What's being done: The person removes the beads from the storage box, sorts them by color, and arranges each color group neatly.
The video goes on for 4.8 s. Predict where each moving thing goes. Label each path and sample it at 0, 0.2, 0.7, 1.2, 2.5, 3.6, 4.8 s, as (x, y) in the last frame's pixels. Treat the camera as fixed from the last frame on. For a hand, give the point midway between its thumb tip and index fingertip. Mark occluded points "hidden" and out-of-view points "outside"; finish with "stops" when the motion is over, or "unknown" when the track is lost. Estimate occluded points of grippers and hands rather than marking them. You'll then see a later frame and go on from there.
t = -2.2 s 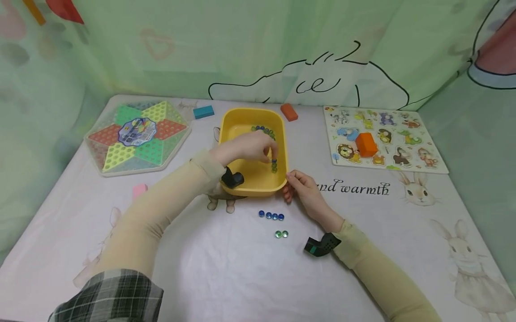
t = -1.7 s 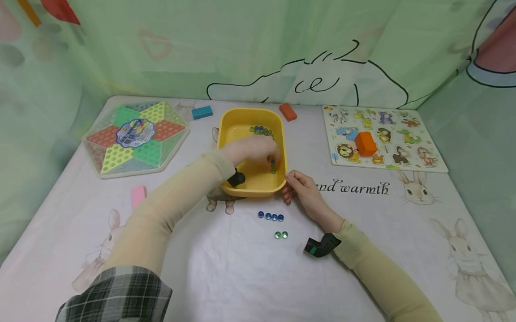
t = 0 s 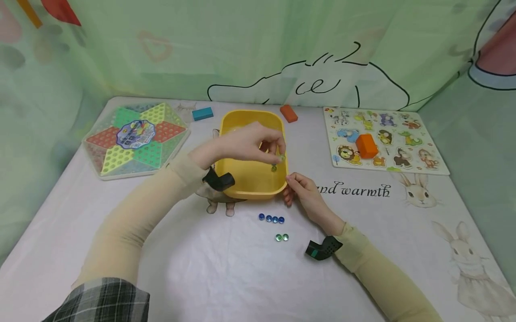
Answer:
green glass bead: (281, 157) (273, 184) (265, 233) (271, 236) stops
green glass bead: (273, 168) (273, 168) (273, 168) (273, 168) (273, 168) (273, 166) (266, 224)
left hand: (291, 161) (284, 185) (277, 232) (282, 237) (290, 156) (286, 164) (279, 224)

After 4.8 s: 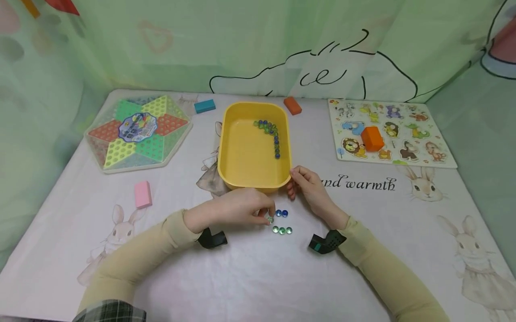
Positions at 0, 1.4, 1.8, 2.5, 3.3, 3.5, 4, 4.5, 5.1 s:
blue glass bead: (277, 156) (277, 156) (277, 156) (276, 155) (287, 162) (280, 181) (257, 212) stops
left hand: (282, 219) (290, 184) (289, 158) (288, 154) (296, 165) (291, 181) (268, 212) stops

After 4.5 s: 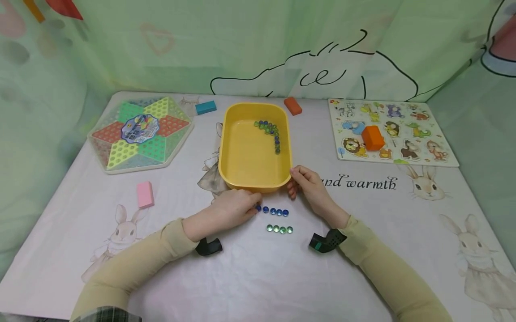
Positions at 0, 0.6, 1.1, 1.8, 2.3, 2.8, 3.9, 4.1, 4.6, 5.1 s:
blue glass bead: (277, 151) (277, 151) (277, 151) (277, 151) (277, 151) (274, 153) (263, 192) (254, 204) (251, 210) (253, 209)
left hand: (270, 207) (272, 210) (272, 206) (281, 146) (287, 150) (286, 155) (275, 193) (268, 205) (265, 211) (267, 211)

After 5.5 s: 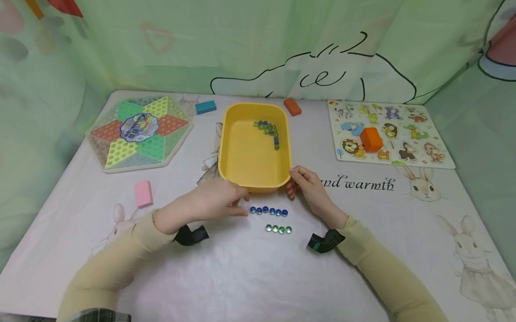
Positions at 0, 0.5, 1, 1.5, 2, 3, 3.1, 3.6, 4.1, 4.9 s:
green glass bead: (277, 147) (277, 147) (277, 147) (277, 147) (275, 148) (272, 204) (268, 212) (262, 227) stops
left hand: (260, 209) (280, 166) (291, 142) (287, 147) (287, 152) (284, 205) (281, 215) (274, 228) (277, 223) (285, 153)

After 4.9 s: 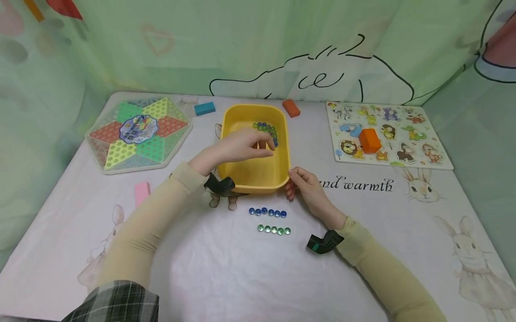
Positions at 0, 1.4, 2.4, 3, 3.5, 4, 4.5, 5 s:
blue glass bead: (276, 144) (272, 148) (258, 210) (243, 212) stops
left hand: (284, 154) (281, 153) (270, 212) (257, 214) (258, 211) (261, 213) (280, 175) (284, 135)

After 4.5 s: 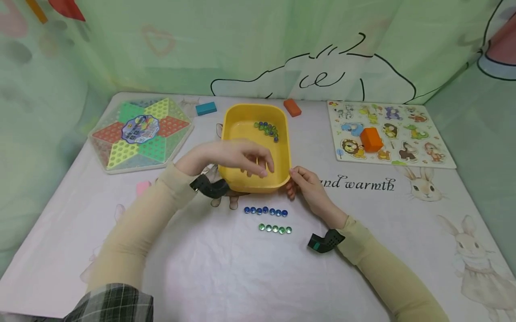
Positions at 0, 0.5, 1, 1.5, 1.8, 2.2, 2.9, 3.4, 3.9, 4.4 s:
blue glass bead: hidden hidden hidden hidden hidden (267, 142) (249, 197) (239, 208) stops
left hand: (281, 174) (285, 134) (287, 138) (288, 142) (286, 140) (281, 143) (262, 199) (252, 210) (253, 210) (256, 211)

